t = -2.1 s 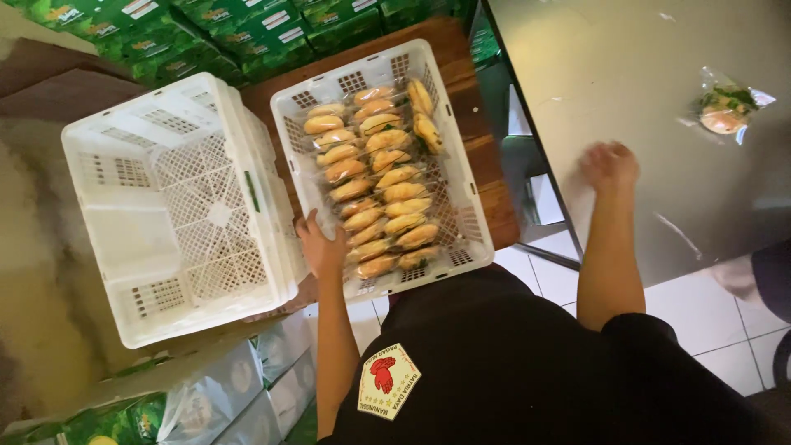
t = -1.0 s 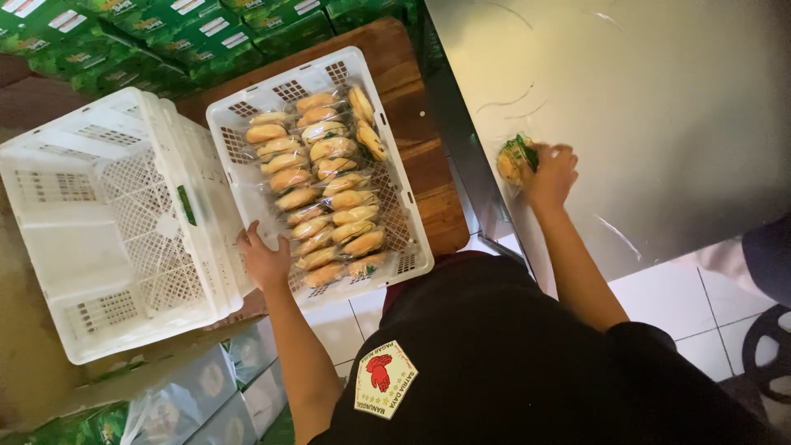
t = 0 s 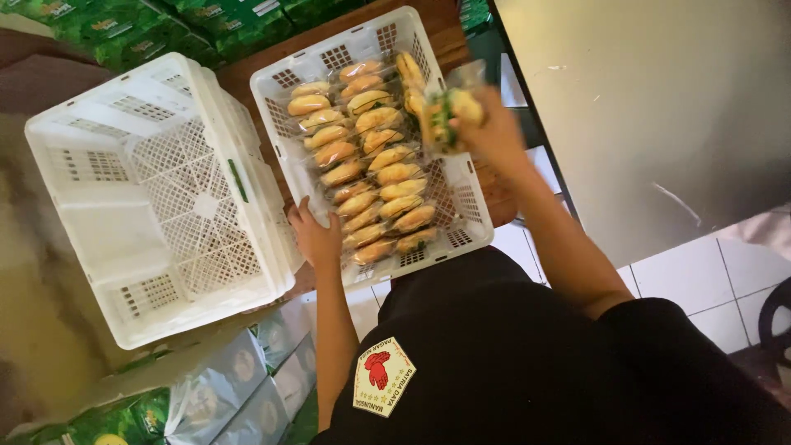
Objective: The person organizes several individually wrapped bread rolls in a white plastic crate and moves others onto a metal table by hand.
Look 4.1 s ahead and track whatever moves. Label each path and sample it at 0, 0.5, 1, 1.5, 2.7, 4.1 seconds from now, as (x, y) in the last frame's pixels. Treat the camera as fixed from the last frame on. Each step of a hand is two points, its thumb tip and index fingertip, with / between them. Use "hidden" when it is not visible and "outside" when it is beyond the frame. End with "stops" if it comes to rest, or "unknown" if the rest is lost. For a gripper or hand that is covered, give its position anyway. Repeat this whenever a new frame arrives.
plastic-wrapped bread roll: (447, 119) (417, 135) (426, 141) hidden (436, 166) (436, 166)
left hand: (331, 212)/(304, 197) (324, 214)/(298, 198) (321, 214)/(296, 198) (321, 214)/(297, 199) (324, 212)/(300, 198) (316, 219)/(314, 204)
right hand: (452, 123)/(464, 96) (426, 147)/(424, 125) (426, 149)/(430, 136) (421, 116)/(417, 86) (441, 231)/(448, 231) (444, 239)/(445, 235)

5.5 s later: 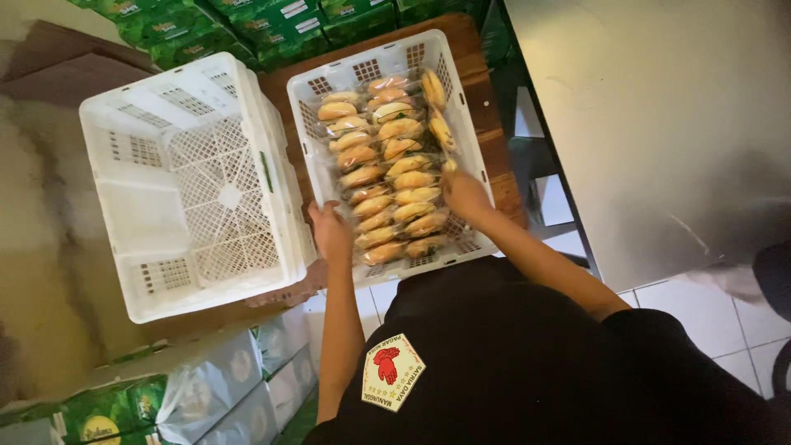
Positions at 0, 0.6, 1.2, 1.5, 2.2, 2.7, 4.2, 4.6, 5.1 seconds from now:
plastic-wrapped bread roll: hidden hidden hidden hidden (772, 111) (772, 111) (481, 192) (458, 212) (458, 208)
right hand: (444, 187)/(444, 183) (428, 140)/(424, 125) (432, 139)/(437, 122) (437, 162)/(441, 146) (458, 192)/(446, 187) (684, 163)/(712, 163) (507, 182)/(499, 204) (474, 225)/(478, 229) (453, 221)/(451, 213)

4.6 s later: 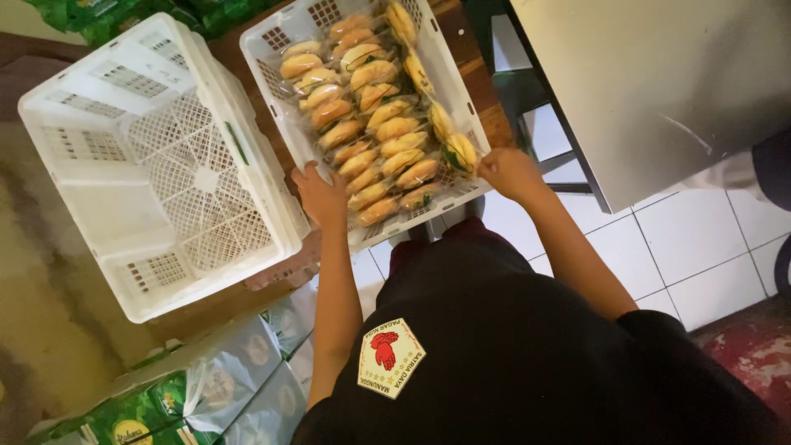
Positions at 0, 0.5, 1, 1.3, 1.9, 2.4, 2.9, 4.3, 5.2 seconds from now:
left hand: (332, 174)/(313, 163) (332, 175)/(315, 165) (331, 175)/(316, 166) (332, 176)/(316, 166) (329, 181)/(317, 167) (326, 180)/(316, 166) (326, 179)/(316, 166) (321, 176)/(285, 165) (325, 176)/(294, 164)
right hand: (479, 167)/(484, 171) (455, 168)/(451, 161) (448, 189)/(460, 186) (445, 189)/(457, 189) (455, 143)/(455, 136) (448, 157)/(439, 135) (443, 168)/(443, 136) (432, 214)/(437, 178) (424, 211)/(421, 174)

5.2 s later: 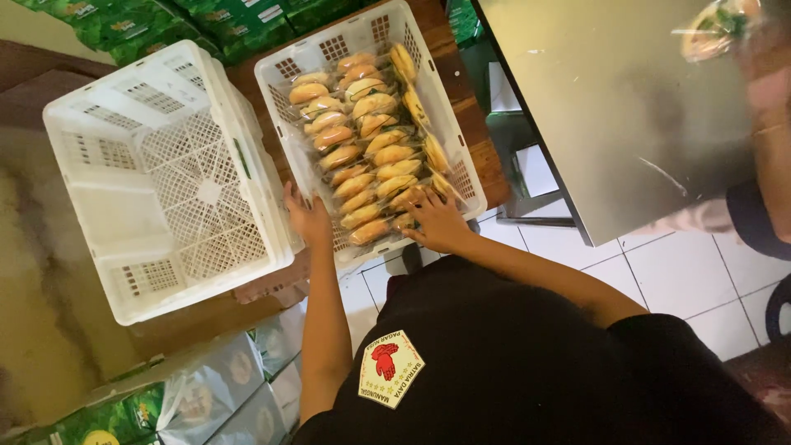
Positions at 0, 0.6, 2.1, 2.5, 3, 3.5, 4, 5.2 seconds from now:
plastic-wrapped bread roll: (717, 30) (717, 30) (640, 118) (540, 52) (317, 109) (293, 87) (287, 90) (304, 97)
right hand: (404, 233)/(404, 199) (499, 135)/(490, 127) (634, 127)/(629, 130) (545, 70)/(535, 61) (345, 110)/(346, 112) (317, 92)/(329, 83) (310, 97)/(321, 61) (322, 160)/(310, 140)

